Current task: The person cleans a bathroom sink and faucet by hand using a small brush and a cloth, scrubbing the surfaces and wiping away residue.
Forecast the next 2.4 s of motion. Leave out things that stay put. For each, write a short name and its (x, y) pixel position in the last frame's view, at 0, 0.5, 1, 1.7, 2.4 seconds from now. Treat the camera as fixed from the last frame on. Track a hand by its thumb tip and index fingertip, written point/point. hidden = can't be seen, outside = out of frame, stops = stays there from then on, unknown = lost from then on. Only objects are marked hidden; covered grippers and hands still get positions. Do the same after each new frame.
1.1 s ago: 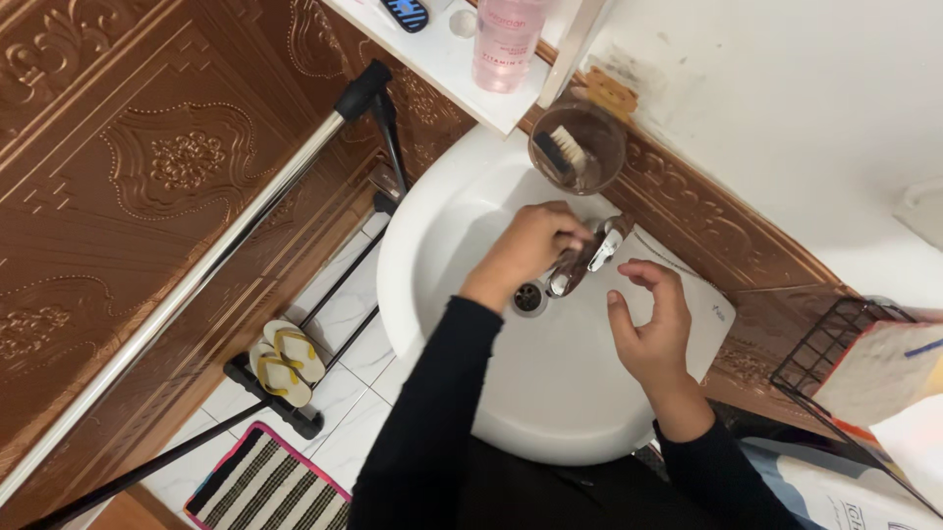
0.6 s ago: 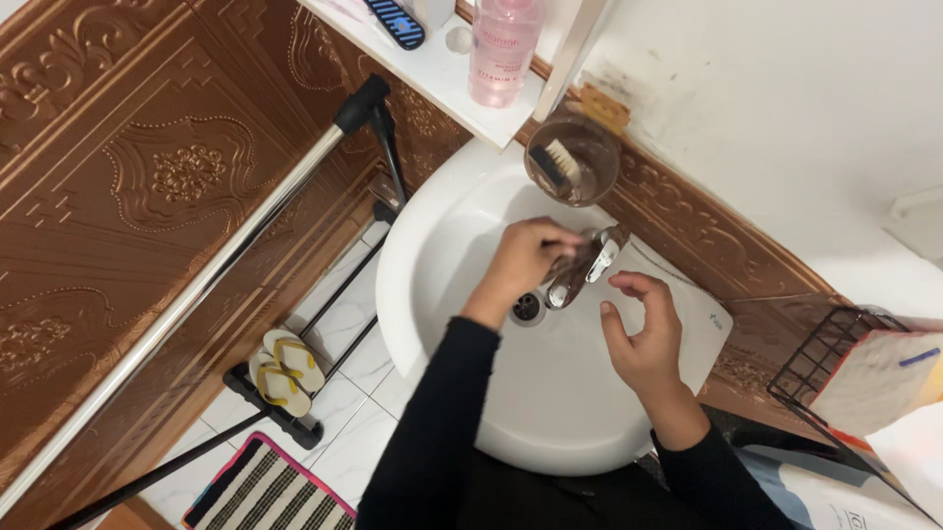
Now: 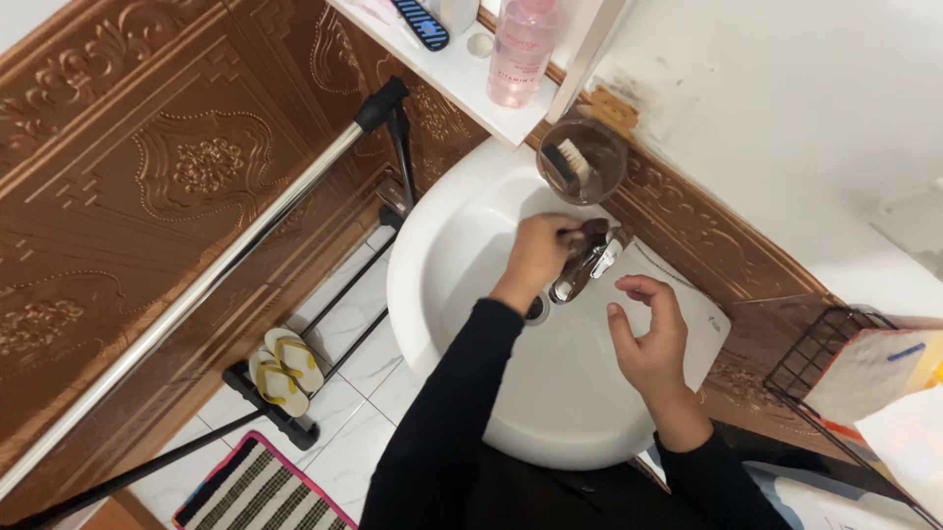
dark brown cloth: (586, 237) (573, 311) (625, 253) (605, 279) (578, 320)
left hand: (578, 236)/(580, 225) (564, 310)/(567, 295) (560, 292)/(562, 269) (561, 289)/(563, 273) (540, 295)/(562, 280)
right hand: (613, 303)/(626, 280) (599, 324)/(614, 295) (616, 247)/(632, 239) (610, 261)/(620, 260) (590, 286)/(575, 278)

